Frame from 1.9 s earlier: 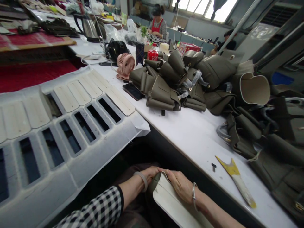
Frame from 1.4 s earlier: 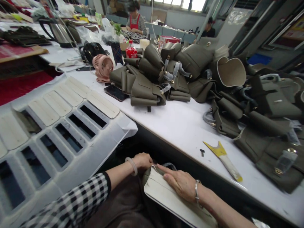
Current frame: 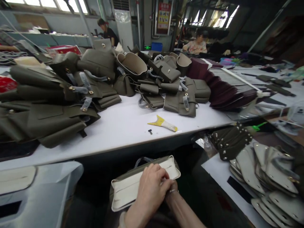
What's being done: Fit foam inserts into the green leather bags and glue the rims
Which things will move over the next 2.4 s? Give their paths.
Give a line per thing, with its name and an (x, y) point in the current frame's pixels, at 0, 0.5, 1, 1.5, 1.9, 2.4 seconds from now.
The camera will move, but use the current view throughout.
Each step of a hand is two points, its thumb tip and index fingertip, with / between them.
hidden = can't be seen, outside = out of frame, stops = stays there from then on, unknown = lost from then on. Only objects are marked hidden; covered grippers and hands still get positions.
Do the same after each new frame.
green leather bag with white base insert: (142, 185) (141, 183) (141, 185) (141, 186) (145, 180) (144, 181)
left hand: (171, 182)/(168, 183) (169, 177)/(167, 183) (169, 176)/(168, 181) (168, 177)/(167, 183) (157, 186)/(158, 190) (140, 192)/(141, 200)

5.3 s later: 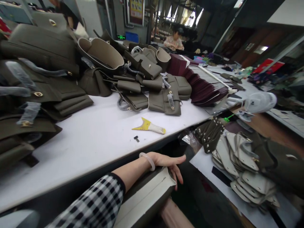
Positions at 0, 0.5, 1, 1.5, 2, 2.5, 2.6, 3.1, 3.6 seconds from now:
green leather bag with white base insert: (145, 203) (143, 198) (151, 179) (143, 196) (147, 195) (147, 193) stops
yellow forked scraper tool: (150, 127) (150, 127) (150, 127) (157, 128) (184, 198) (181, 200) (181, 201) (179, 199) (177, 200)
left hand: (185, 155)/(183, 185) (186, 163)/(175, 187) (172, 188)/(176, 187) (170, 186)/(178, 185) (173, 185)/(179, 181) (173, 185)/(180, 171) (173, 185)/(180, 169) (173, 183)/(179, 166) (171, 183)/(182, 168)

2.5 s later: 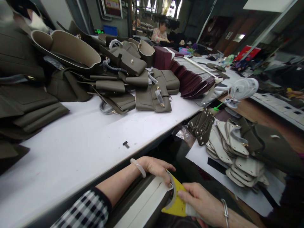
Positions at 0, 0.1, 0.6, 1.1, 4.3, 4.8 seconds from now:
green leather bag with white base insert: (143, 204) (143, 204) (143, 204) (144, 203) (151, 208) (145, 212)
yellow forked scraper tool: (181, 203) (180, 204) (178, 203) (176, 204) hidden (181, 172)
left hand: (170, 191)/(176, 171) (170, 190)/(176, 169) (169, 188)/(175, 166) (168, 189)/(178, 167) (159, 175)/(159, 185) (156, 176)/(155, 167)
right hand: (177, 192)/(180, 202) (177, 192)/(178, 203) (174, 190)/(175, 202) (170, 191)/(173, 204) unknown

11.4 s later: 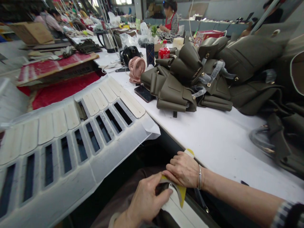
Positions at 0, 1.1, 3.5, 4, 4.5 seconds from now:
green leather bag with white base insert: (183, 213) (190, 218) (206, 222) stops
yellow forked scraper tool: (180, 182) (190, 201) (157, 223) stops
left hand: (169, 190)/(170, 185) (170, 183)/(174, 197) unknown
right hand: (163, 173)/(173, 173) (174, 182)/(181, 188) (158, 207)/(147, 203) unknown

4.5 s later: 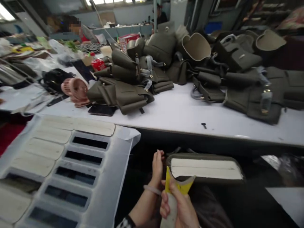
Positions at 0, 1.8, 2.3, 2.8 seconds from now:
yellow forked scraper tool: (175, 192) hidden hidden (224, 203)

